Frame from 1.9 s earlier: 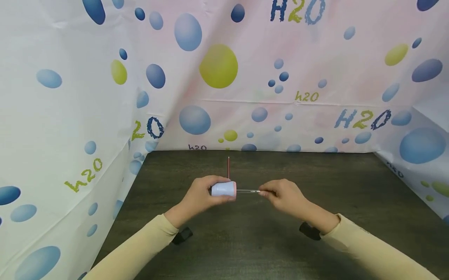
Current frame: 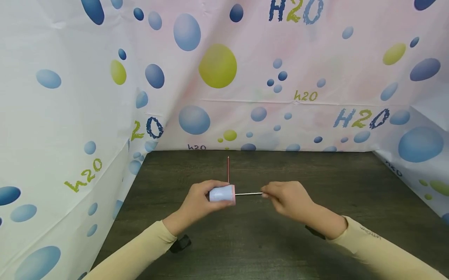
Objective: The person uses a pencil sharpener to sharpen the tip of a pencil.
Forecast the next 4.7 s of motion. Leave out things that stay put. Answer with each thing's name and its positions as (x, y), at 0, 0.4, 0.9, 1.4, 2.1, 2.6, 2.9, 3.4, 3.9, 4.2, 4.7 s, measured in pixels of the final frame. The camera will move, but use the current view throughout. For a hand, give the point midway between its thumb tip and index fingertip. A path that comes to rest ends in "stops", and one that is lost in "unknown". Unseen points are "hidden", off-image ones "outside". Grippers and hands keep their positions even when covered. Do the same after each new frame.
light blue and pink pencil sharpener: (222, 194) (225, 197) (224, 194) (225, 193) (230, 203) (225, 193) (225, 201) (224, 195) (229, 204) (224, 194) (225, 198)
black striped pencil: (257, 194) (259, 197) (259, 193) (258, 191) (259, 190) (259, 190) (260, 203) (257, 191) (263, 205) (258, 192) (259, 199)
right hand: (259, 191) (260, 202) (263, 196) (258, 190) unknown

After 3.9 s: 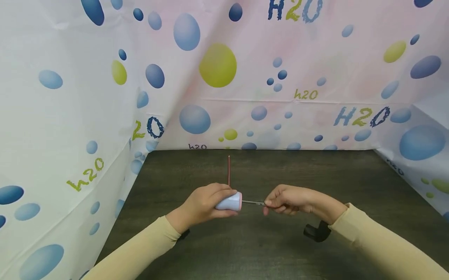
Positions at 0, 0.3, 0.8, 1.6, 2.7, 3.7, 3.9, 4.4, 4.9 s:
light blue and pink pencil sharpener: (229, 202) (224, 192) (225, 197) (225, 199) (223, 197) (219, 189) (216, 187) (211, 186) (206, 186)
black striped pencil: (263, 204) (258, 191) (259, 198) (259, 199) (258, 200) (270, 199) (271, 198) (273, 198) (276, 195)
left hand: (233, 202) (231, 192) (232, 200) (233, 202) (229, 199) (225, 191) (223, 189) (217, 188) (213, 187)
right hand: (262, 208) (258, 193) (258, 203) (257, 203) (257, 205) (273, 206) (273, 205) (274, 203) (277, 201)

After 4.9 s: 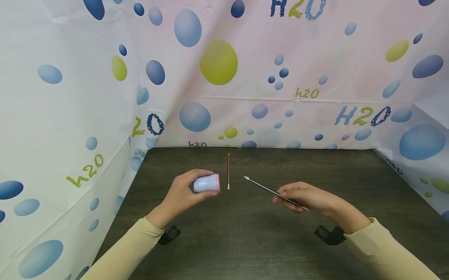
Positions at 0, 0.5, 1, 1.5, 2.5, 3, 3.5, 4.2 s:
black striped pencil: (276, 194) (277, 180) (276, 166) (270, 159) (265, 161) (265, 166) (263, 169) (264, 171)
right hand: (277, 199) (275, 186) (273, 171) (268, 163) (265, 162) (264, 168) (262, 172) (263, 173)

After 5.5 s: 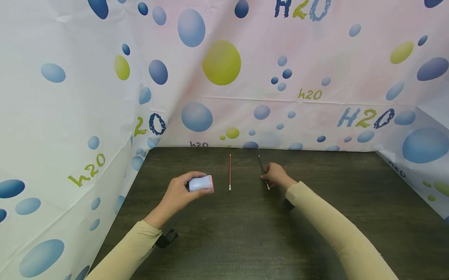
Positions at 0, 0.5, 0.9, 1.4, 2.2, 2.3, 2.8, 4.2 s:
right hand: (263, 175) (263, 175) (265, 173) (267, 175) (250, 171) (248, 170) (240, 167) (232, 170)

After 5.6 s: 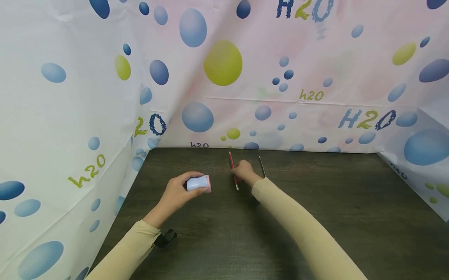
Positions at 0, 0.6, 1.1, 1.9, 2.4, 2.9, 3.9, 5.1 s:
light blue and pink pencil sharpener: (199, 184) (199, 183) (198, 182) (201, 180) (205, 182) (208, 183) (217, 191) (217, 195)
red striped pencil: (234, 171) (234, 170) (237, 173) (251, 183) (255, 190) (258, 190) (253, 193) (251, 194)
left hand: (204, 183) (204, 182) (203, 180) (206, 179) (210, 181) (213, 183) (223, 192) (223, 192)
right hand: (232, 172) (233, 169) (235, 172) (248, 183) (253, 191) stops

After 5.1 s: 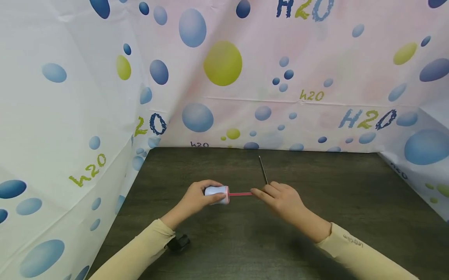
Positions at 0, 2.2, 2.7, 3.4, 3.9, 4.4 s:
left hand: (223, 192) (226, 202) (225, 191) (226, 197) (227, 191) (229, 197)

